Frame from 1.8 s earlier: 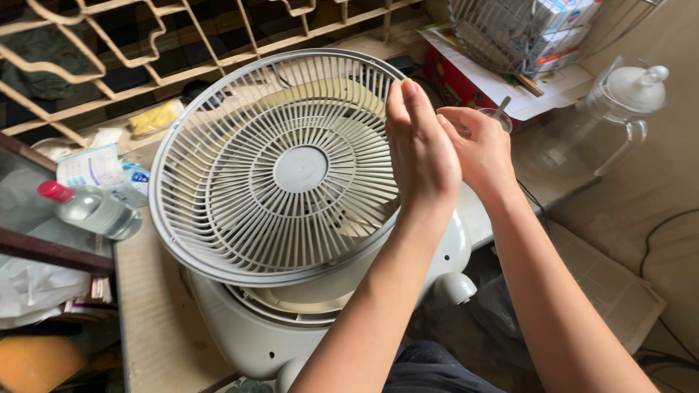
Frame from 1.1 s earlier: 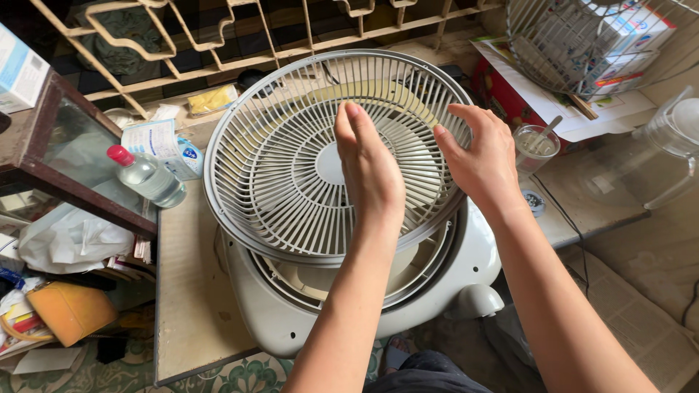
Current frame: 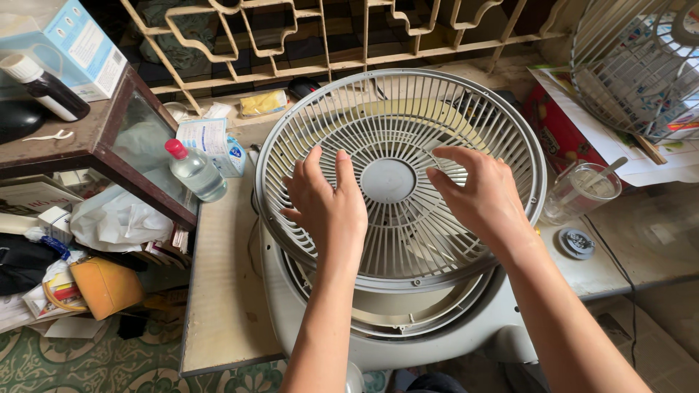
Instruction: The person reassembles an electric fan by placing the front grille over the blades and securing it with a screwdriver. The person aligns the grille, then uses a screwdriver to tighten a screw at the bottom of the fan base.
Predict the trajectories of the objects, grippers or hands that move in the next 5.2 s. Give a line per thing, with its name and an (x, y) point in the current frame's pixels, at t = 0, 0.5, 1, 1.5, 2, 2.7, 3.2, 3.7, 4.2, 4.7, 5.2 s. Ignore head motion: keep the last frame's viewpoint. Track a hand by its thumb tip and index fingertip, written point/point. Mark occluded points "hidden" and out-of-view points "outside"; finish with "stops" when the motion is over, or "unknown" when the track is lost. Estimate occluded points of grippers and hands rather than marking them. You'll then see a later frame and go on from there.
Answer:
left hand: (344, 156)/(317, 151) (328, 172)/(295, 160) (330, 196)/(294, 182) (317, 210)/(288, 182) (306, 215)/(281, 182) (301, 223)/(274, 188) (296, 222)/(264, 185) (296, 223)/(261, 187) (296, 222)/(264, 188) (284, 228)/(255, 194) (273, 230)/(252, 197)
right hand: (427, 173)/(434, 153) (412, 186)/(419, 166) (430, 193)/(436, 171) (456, 192)/(471, 167) (463, 191)/(486, 155) (480, 185)/(510, 141) (514, 183)/(534, 137) (528, 183)/(533, 137) (532, 178)/(532, 134) (526, 178)/(524, 133) (526, 169)/(522, 128)

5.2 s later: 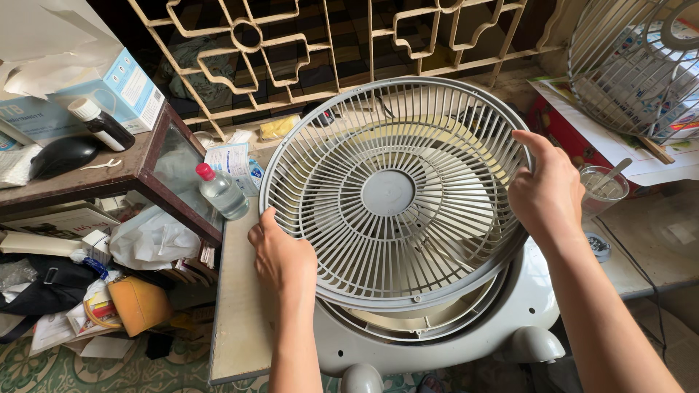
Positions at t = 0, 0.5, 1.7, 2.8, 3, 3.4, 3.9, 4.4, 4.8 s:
round gray plastic fan grille: (390, 192) (386, 185) (390, 164) (356, 144) (348, 125) (340, 116) (356, 113) (364, 87) (386, 82)
left hand: (287, 240)/(267, 210) (299, 236)/(267, 211) (493, 278)/(472, 214) (434, 230)/(443, 224) (434, 204)/(443, 194) (448, 169)/(441, 166) (472, 165)/(465, 163) (493, 134)/(495, 99) (513, 129)/(510, 88)
right hand: (527, 173)/(520, 134) (525, 152)/(521, 110) (534, 122)/(549, 74) (494, 95)/(483, 63) (527, 114)/(473, 94) (448, 192)/(414, 197) (435, 201)/(400, 202) (446, 198)/(409, 195) (444, 196)/(407, 193)

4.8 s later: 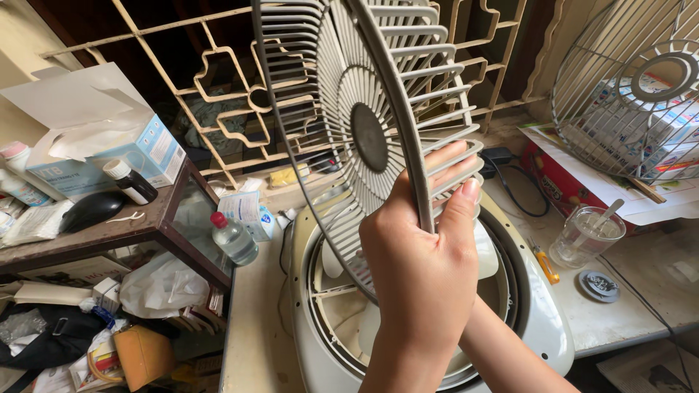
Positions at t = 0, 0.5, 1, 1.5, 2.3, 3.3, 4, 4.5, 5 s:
round gray plastic fan grille: (371, 138) (380, 128) (378, 117) (333, 143) (344, 138) (365, 162) (372, 187) (372, 197) (373, 205)
left hand: (466, 185)/(461, 153) (484, 185)/(472, 150) (466, 211)/(442, 155) (287, 252)/(290, 192) (239, 279)/(231, 231) (271, 278)/(268, 256) (287, 265)/(273, 277) (309, 258)/(272, 292) (310, 263)/(276, 288)
right hand: (431, 235)/(398, 233) (433, 234)/(397, 230) (449, 177)/(403, 177) (462, 184)/(429, 188) (486, 177)/(458, 172) (482, 188)/(474, 178) (474, 200)/(484, 183) (468, 208)/(483, 192) (467, 214)/(484, 199)

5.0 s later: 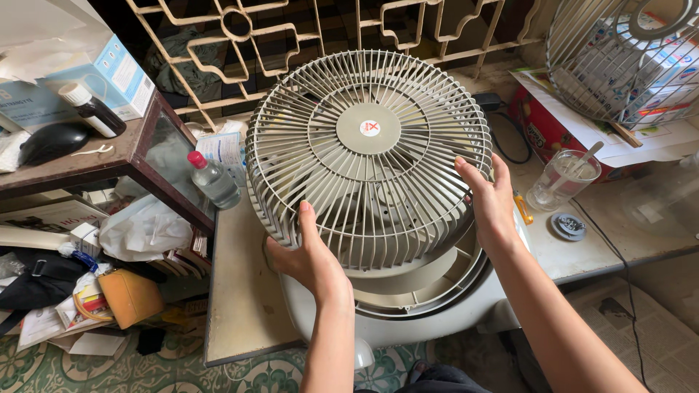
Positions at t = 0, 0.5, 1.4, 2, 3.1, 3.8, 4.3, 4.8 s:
round gray plastic fan grille: (368, 151) (371, 162) (378, 177) (384, 186) (388, 189) (391, 191) stops
left hand: (304, 205)/(269, 232) (307, 216)/(274, 248) (316, 231)/(285, 258) (324, 234)/(293, 258) (331, 234)/(302, 259) (334, 237)/(303, 263) (336, 238)/(305, 264) (334, 241)/(302, 269)
right hand: (462, 163)/(479, 150) (463, 174)/(483, 159) (465, 187)/(486, 173) (467, 196)/(496, 185) (467, 199)/(493, 190) (470, 202)/(500, 192) (472, 204)/(495, 193) (471, 209)/(507, 200)

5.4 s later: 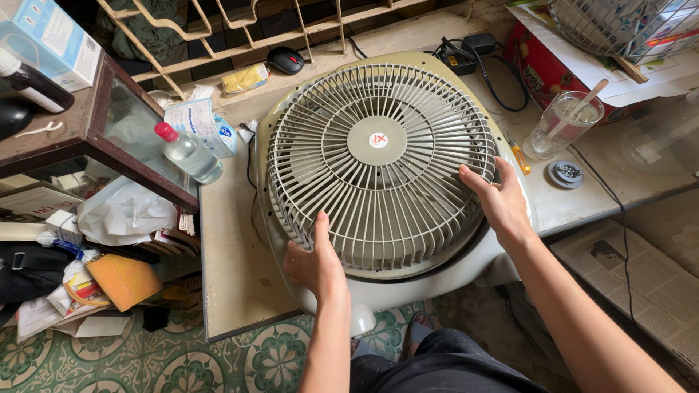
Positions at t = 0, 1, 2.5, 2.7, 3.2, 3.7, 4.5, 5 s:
left hand: (323, 216)/(290, 245) (316, 208)/(294, 243) (317, 210)/(288, 229) (317, 210)/(287, 231) (321, 213)/(290, 233) (322, 212)/(291, 232) (325, 214)/(294, 234) (324, 214)/(283, 230)
right hand: (464, 170)/(497, 159) (458, 173)/(480, 163) (458, 175)/(467, 171) (457, 177)/(466, 172) (457, 175)/(472, 164) (455, 177)/(483, 165) (457, 179)/(469, 171) (459, 179)/(465, 177)

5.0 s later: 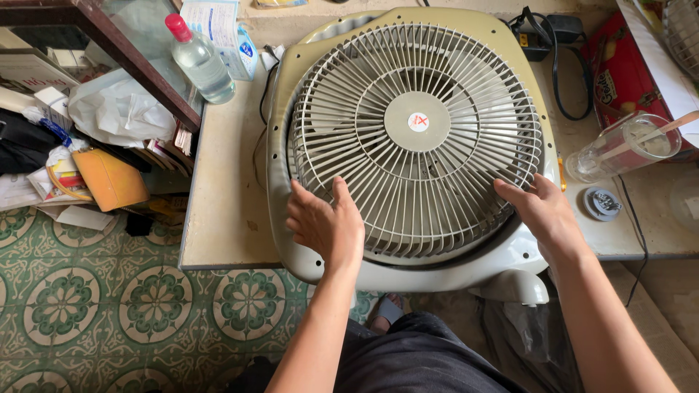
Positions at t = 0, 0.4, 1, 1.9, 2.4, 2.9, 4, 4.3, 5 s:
left hand: (339, 178)/(290, 183) (336, 170)/(287, 171) (332, 159)/(290, 167) (338, 166)/(296, 161) (338, 168)/(300, 161) (337, 169)/(298, 163) (342, 174)/(299, 171) stops
right hand: (499, 183)/(505, 181) (495, 170)/(557, 141) (496, 154)/(550, 128) (505, 149)/(545, 126) (506, 149)/(546, 122) (504, 137)/(543, 107) (506, 133)/(535, 103) (506, 135)/(534, 105) (506, 134)/(530, 105)

